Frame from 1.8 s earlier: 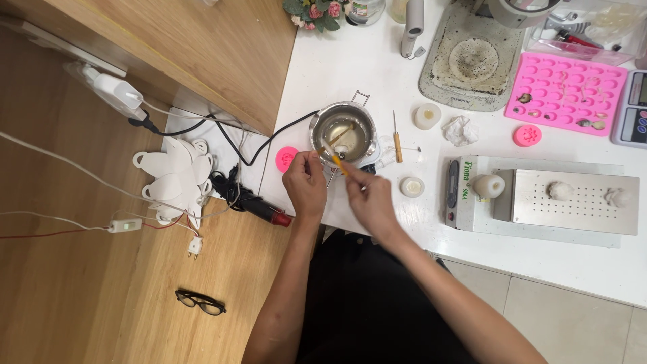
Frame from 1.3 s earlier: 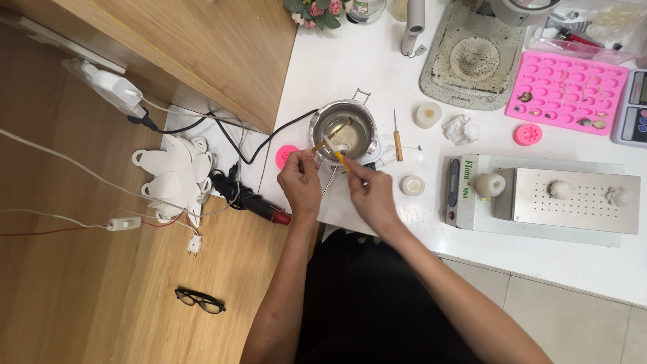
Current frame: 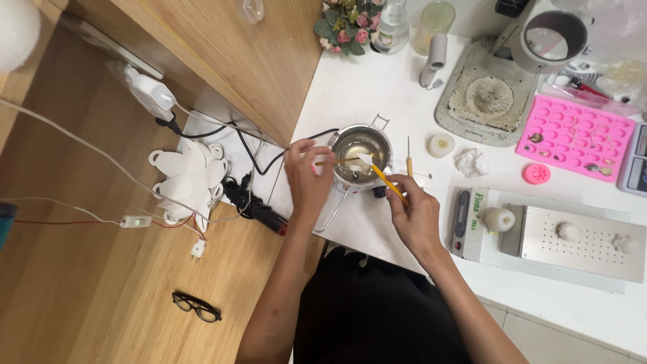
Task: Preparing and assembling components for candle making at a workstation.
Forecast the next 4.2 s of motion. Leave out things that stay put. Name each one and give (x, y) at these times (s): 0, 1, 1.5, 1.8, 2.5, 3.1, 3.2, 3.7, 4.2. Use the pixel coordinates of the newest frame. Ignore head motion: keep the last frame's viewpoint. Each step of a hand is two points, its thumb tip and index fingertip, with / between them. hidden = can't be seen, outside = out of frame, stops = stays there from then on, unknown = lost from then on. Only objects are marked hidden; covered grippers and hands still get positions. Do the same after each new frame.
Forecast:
yellow-handled spatula with white blade: (382, 176) (383, 174) (391, 177) (391, 173) (393, 175) (395, 174) (393, 172) (373, 168) (389, 182)
left hand: (332, 156)/(330, 152) (340, 174)/(359, 152) (347, 178)/(380, 160) (347, 177)/(381, 156) (349, 174)/(378, 153) (341, 166)/(358, 142) (341, 162)/(354, 137) (338, 156)/(354, 142) (323, 166)/(328, 156)
right hand: (389, 190)/(390, 178) (392, 190)/(390, 178) (402, 184)/(393, 179) (403, 183)/(392, 180) (405, 184)/(395, 181) (404, 185)/(397, 181) (401, 185)/(397, 178) (384, 183)/(382, 174) (400, 186)/(395, 185)

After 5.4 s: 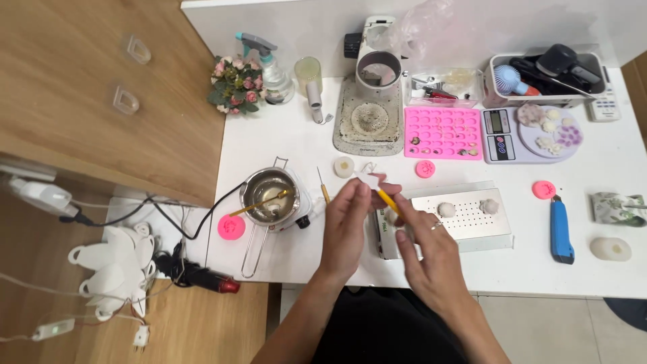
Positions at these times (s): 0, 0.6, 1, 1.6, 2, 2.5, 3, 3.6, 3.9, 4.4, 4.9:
yellow-handled spatula with white blade: (385, 197) (355, 232) (348, 246) (351, 248) (353, 247) (351, 253) (353, 253) (357, 241) (365, 242) stops
left hand: (365, 189)/(379, 177) (353, 245)/(366, 233) (349, 263)/(366, 258) (355, 271)/(369, 261) (357, 271)/(370, 261) (355, 272)/(368, 264) (357, 267)/(370, 265) (362, 252)/(373, 243) (367, 252)/(375, 243) (368, 253)/(377, 244) (366, 256)/(373, 248)
right hand: (402, 231)/(402, 197) (402, 249)/(380, 232) (404, 270)/(375, 256) (392, 294)/(373, 263) (392, 299)/(375, 262) (399, 284)/(377, 267) (426, 276)/(379, 268) (429, 272)/(411, 246) (412, 264)/(404, 245) (403, 261)/(396, 245) (402, 257)/(394, 240)

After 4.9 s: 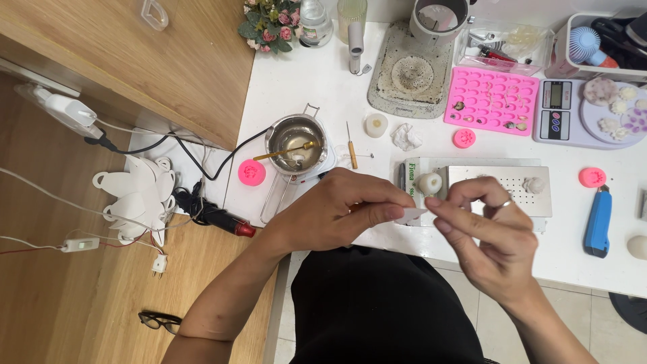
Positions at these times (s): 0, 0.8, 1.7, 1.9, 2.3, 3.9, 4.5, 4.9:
yellow-handled spatula with white blade: (382, 209) (342, 188) (275, 138) (275, 135) (355, 179) (569, 205) hidden hidden
long gold spoon: (284, 152) (284, 152) (284, 152) (284, 152) (284, 152) (284, 152) (287, 144) (296, 135)
steel melting pot with wire handle: (296, 143) (296, 143) (296, 143) (296, 143) (296, 143) (296, 143) (274, 142) (274, 146)
left hand: (400, 214)/(407, 208) (369, 193)/(370, 193) (289, 141)/(285, 134) (297, 141)/(285, 136) (365, 142)/(375, 154) (281, 234)/(260, 217) (271, 192)/(258, 175) (265, 191)/(257, 172)
right hand: (433, 223)/(431, 203) (412, 222)/(377, 204) (372, 240)/(352, 218) (380, 240)/(371, 218) (362, 220)/(372, 197) (561, 150)/(557, 136) (261, 160)/(258, 150) (316, 131)/(314, 125)

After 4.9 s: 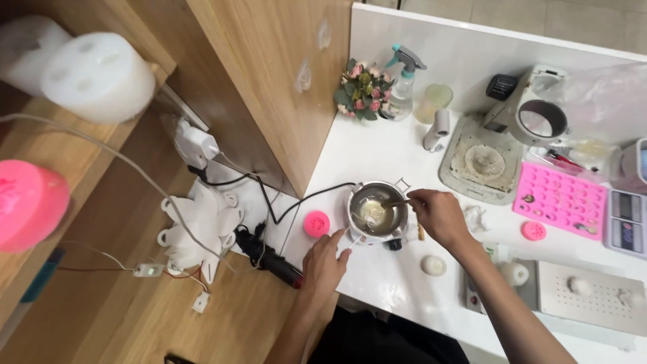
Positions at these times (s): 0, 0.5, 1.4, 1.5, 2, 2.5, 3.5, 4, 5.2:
long gold spoon: (395, 203) (393, 208) (393, 204) (391, 204) (391, 210) (380, 206) (390, 212) (394, 209) (389, 217)
left hand: (349, 251)/(342, 229) (351, 248)/(344, 227) (347, 253)/(333, 224) (347, 253)/(333, 224) (332, 285)/(328, 260) outside/(344, 359) outside/(344, 356) outside/(343, 357) outside/(342, 354)
right hand: (413, 202)/(411, 196) (408, 215)/(402, 212) (405, 209)/(401, 204) (405, 210)/(401, 205) (408, 205)/(404, 202) (392, 211)/(388, 203) (407, 213)/(402, 208) (407, 213)/(404, 209) (401, 217)/(397, 213)

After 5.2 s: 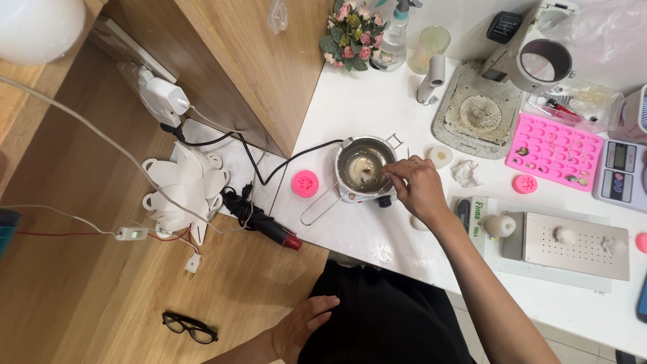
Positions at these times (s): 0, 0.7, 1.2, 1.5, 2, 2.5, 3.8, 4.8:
left hand: (316, 360)/(327, 310) (321, 359)/(328, 312) (319, 357)/(327, 312) (318, 360)/(329, 312) outside/(330, 313) outside/(329, 315) outside/(329, 313) (321, 360)/(330, 312)

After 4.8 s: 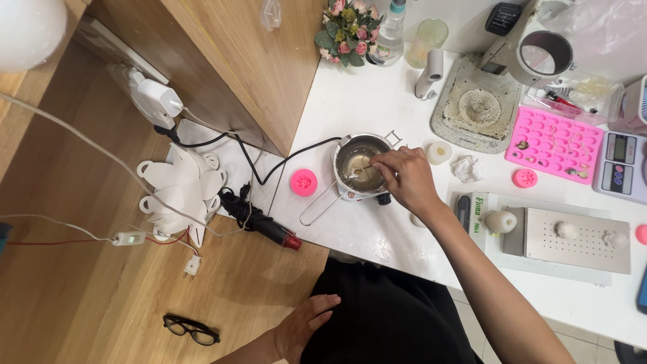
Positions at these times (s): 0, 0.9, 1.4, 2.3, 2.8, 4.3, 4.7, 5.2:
left hand: (320, 356)/(328, 309) outside/(328, 308) outside/(329, 308) outside/(330, 309) stops

